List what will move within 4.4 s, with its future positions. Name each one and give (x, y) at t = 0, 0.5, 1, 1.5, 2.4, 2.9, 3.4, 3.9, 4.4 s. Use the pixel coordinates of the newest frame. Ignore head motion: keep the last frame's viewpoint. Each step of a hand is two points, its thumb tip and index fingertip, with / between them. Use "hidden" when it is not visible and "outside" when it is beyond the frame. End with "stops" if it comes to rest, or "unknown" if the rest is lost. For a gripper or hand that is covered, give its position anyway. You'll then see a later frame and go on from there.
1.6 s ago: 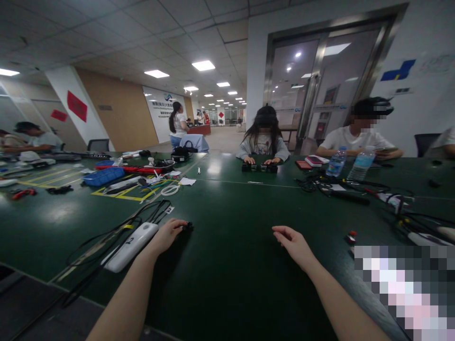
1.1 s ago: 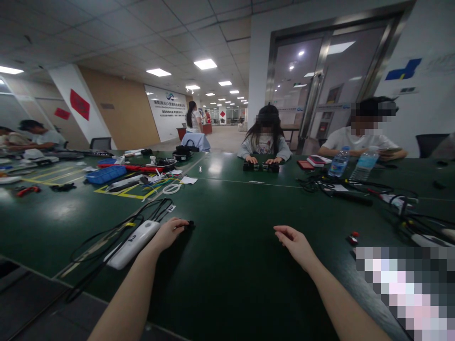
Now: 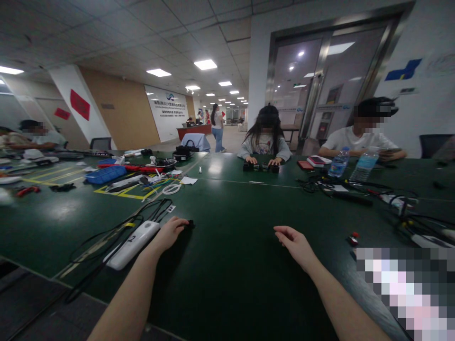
small black key fob: (189, 224) (189, 222) (189, 224) (186, 223) (186, 222) (186, 213) (185, 199) (183, 203) (184, 225)
left hand: (184, 227)/(189, 224) (185, 228)/(190, 224) (186, 224)/(186, 222) (180, 221)/(183, 223) (179, 228)/(182, 214) (178, 218)/(181, 203) (174, 211)/(174, 192) (174, 213)/(176, 196) (176, 231)/(184, 220)

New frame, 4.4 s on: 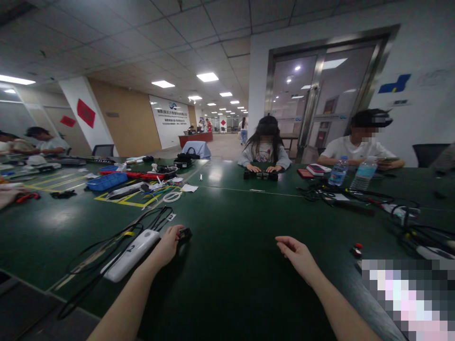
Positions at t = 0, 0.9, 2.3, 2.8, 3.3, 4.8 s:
small black key fob: (184, 234) (242, 242) (269, 245) stops
left hand: (176, 240)/(184, 229) (235, 249)/(241, 240) (264, 251)/(268, 242) (264, 251)/(266, 239) (263, 248)/(264, 234) (263, 244)/(264, 240)
right hand: (281, 245)/(276, 239) (281, 245)/(275, 239) (275, 253)/(269, 245) (274, 255)/(269, 245) (273, 253)/(269, 245) (311, 232)/(304, 229)

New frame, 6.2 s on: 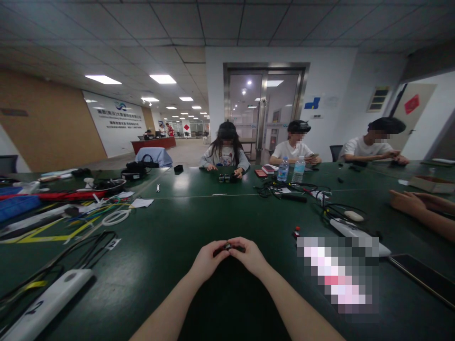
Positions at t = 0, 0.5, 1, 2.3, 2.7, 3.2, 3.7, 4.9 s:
small black key fob: (228, 247) (230, 246) (205, 245) (144, 253) (143, 254) (144, 253) stops
left hand: (228, 252)/(231, 245) (225, 246)/(228, 246) (201, 244)/(203, 243) (137, 252)/(139, 253) (136, 253)/(140, 254) (136, 252)/(140, 254) (139, 254)/(141, 255) (132, 260)/(143, 254)
right hand: (231, 251)/(227, 243) (239, 239)/(236, 234) (248, 235)/(243, 232) stops

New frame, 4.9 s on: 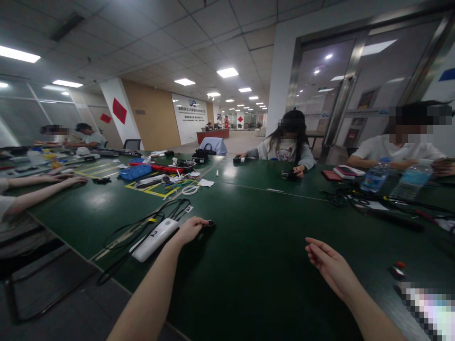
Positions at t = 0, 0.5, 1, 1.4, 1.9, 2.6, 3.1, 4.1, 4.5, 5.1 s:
small black key fob: (210, 224) (207, 224) (207, 223) (206, 222) (209, 223) (276, 244) (291, 252) (289, 255) stops
silver coin battery: hidden hidden hidden hidden hidden hidden hidden (305, 240) (328, 237) (311, 238)
left hand: (201, 226)/(207, 224) (201, 227)/(208, 221) (200, 226)/(207, 220) (200, 225)/(205, 216) (205, 227)/(209, 216) (270, 249)/(280, 235) (281, 261)/(289, 248) (283, 260)/(286, 240) (284, 253)/(287, 243) (285, 254)/(288, 244)
right hand: (312, 245)/(307, 240) (312, 244)/(307, 240) (314, 244)/(307, 240) (314, 244)/(308, 240) (314, 244)/(307, 240) (312, 244)/(305, 239) (294, 258)/(288, 247) (307, 243)/(304, 238) (328, 238)/(326, 236) (315, 241)/(311, 234)

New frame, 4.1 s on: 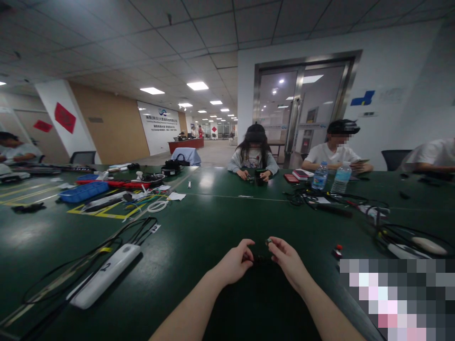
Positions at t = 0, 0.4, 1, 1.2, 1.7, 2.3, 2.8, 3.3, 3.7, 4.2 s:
small black key fob: (257, 259) (258, 257) (259, 258) (259, 258) (257, 253) (252, 254) (187, 241) (170, 245) stops
silver coin battery: (269, 241) (287, 234) (274, 238) (267, 242) hidden hidden hidden hidden hidden hidden
left hand: (252, 265)/(254, 244) (252, 257)/(255, 247) (253, 258)/(256, 248) (253, 258)/(256, 248) (253, 251)/(257, 244) (251, 251)/(254, 252) (185, 237)/(185, 239) (167, 242)/(167, 243) (166, 245)/(164, 248) (167, 246)/(166, 247)
right hand: (270, 243)/(268, 239) (287, 235)/(285, 233) (276, 240)/(274, 234) (270, 246)/(267, 238) (262, 255)/(258, 246) (273, 246)/(267, 240) stops

